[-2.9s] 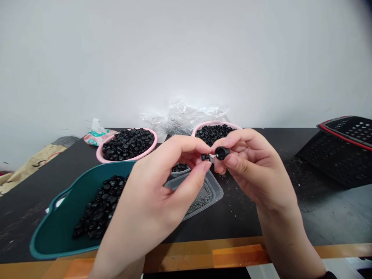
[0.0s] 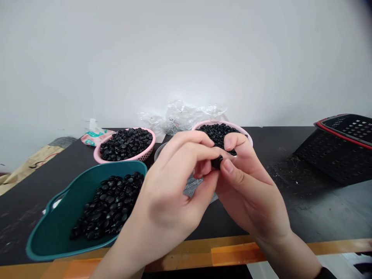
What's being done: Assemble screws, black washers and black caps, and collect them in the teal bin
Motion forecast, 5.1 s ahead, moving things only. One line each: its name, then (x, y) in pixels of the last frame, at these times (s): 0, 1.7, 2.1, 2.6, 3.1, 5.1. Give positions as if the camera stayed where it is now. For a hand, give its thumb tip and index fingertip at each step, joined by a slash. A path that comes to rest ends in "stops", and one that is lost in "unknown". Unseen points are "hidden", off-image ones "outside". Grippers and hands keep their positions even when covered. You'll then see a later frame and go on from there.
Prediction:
left hand: (208, 167)/(224, 160) (124, 158)/(125, 147) (191, 171)/(185, 165) (189, 170)/(184, 164) (190, 166)/(185, 160) (198, 153)/(205, 147)
right hand: (220, 160)/(231, 155) (218, 140)/(216, 137) (215, 149)/(217, 146) (216, 151)/(218, 150) (212, 144)/(205, 146) (188, 176)/(187, 179)

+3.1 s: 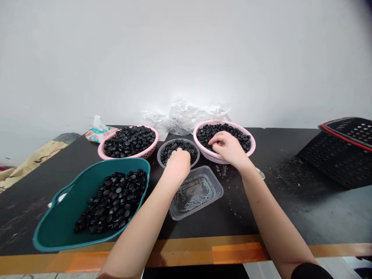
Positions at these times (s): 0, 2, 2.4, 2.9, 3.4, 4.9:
black washer: hidden (206, 149) (206, 147) (211, 156) (206, 146) hidden
black cap: hidden hidden hidden (250, 158) hidden (214, 154)
left hand: (192, 164)/(187, 158) (203, 151)/(211, 144) (206, 150)/(209, 145) (209, 161)/(211, 156) (210, 150)/(209, 147) (212, 155)/(224, 154)
right hand: (215, 143)/(208, 145) (190, 174)/(190, 177) (216, 144)/(216, 144) (222, 153)/(216, 155) (227, 144)/(215, 136) (213, 153)/(210, 144)

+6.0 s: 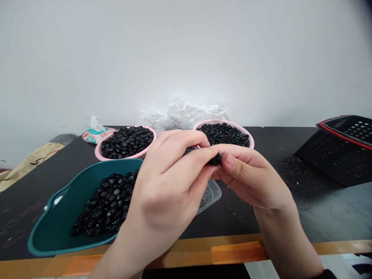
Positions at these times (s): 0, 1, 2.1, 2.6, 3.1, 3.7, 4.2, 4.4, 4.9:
black washer: hidden hidden hidden hidden hidden hidden (209, 154) (204, 150) (194, 141)
left hand: (207, 159)/(225, 157) (237, 182)/(231, 150) unknown
right hand: (220, 157)/(196, 159) (219, 165)/(203, 174) (219, 135)/(216, 138) (214, 150)/(216, 148) (212, 148)/(214, 146) (180, 212)/(181, 204) (179, 211)/(181, 205) (178, 210)/(181, 206) (202, 151)/(205, 163)

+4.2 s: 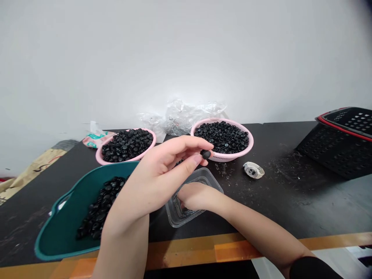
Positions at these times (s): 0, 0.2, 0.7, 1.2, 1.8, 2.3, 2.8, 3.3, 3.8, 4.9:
black washer: (205, 154) (201, 150) (191, 141) (200, 153) (210, 162) (203, 152) (201, 154) (198, 159) (199, 162) hidden
small silver screw: hidden hidden (197, 150) (203, 153) (218, 158) (210, 154) (209, 155) hidden hidden hidden
black cap: hidden hidden hidden hidden hidden (230, 147) (214, 151) (214, 147) (208, 157) (212, 156)
left hand: (202, 155)/(217, 150) (201, 156)/(210, 148) (193, 147)/(201, 136) (202, 156)/(211, 154) (220, 168)/(216, 158) (213, 157)/(207, 151) (209, 158)/(209, 152) (206, 162)/(201, 162) (203, 165)/(201, 165) (209, 159)/(217, 151)
right hand: (181, 211)/(183, 205) (180, 210)/(183, 206) (200, 151)/(203, 162) (206, 150)/(200, 162) (219, 159)/(211, 156) (225, 148)/(215, 144) (216, 156)/(207, 143) (214, 150)/(214, 142) (212, 162)/(210, 149) (219, 149)/(216, 136)

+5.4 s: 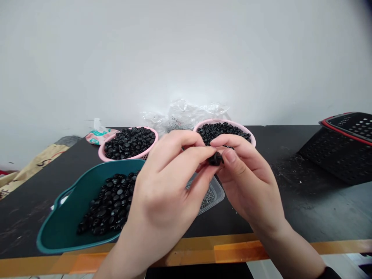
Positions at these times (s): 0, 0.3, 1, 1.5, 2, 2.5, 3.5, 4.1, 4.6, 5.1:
black washer: hidden hidden hidden hidden hidden hidden hidden hidden (215, 156) (205, 153)
left hand: (207, 158)/(217, 158) (204, 157)/(217, 156) (205, 159)/(213, 166) (198, 157)/(209, 154) (132, 160)/(137, 153) (194, 168)/(189, 162) (193, 163)/(188, 157) (195, 162)/(190, 156) (210, 160)/(219, 155) (200, 157)/(216, 156)
right hand: (223, 149)/(215, 143) (222, 149)/(199, 154) (221, 153)/(207, 167) (218, 145)/(191, 158) (218, 139)/(216, 137) (217, 150)/(218, 149) (216, 141)/(218, 139) (184, 193)/(185, 188) unknown

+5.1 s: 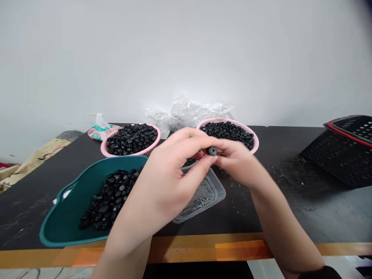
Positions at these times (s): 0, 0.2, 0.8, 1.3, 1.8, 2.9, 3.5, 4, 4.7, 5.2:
black washer: (213, 151) (212, 151) (213, 148) (213, 146) (212, 148) (210, 154) (212, 152) (224, 153) hidden hidden
small silver screw: hidden (227, 147) (222, 147) (219, 146) (219, 150) (218, 152) hidden hidden hidden hidden
black cap: hidden hidden (245, 162) (244, 149) hidden (222, 151) (220, 150) (230, 153) (234, 161) (239, 168)
left hand: (208, 154)/(225, 154) (206, 155)/(220, 148) (210, 160)/(216, 170) (213, 154)/(218, 149) (213, 154)/(223, 149) (212, 159)/(216, 150) (213, 158)/(222, 150) (219, 156)/(231, 151) (217, 162)/(240, 154) (221, 159)/(248, 167)

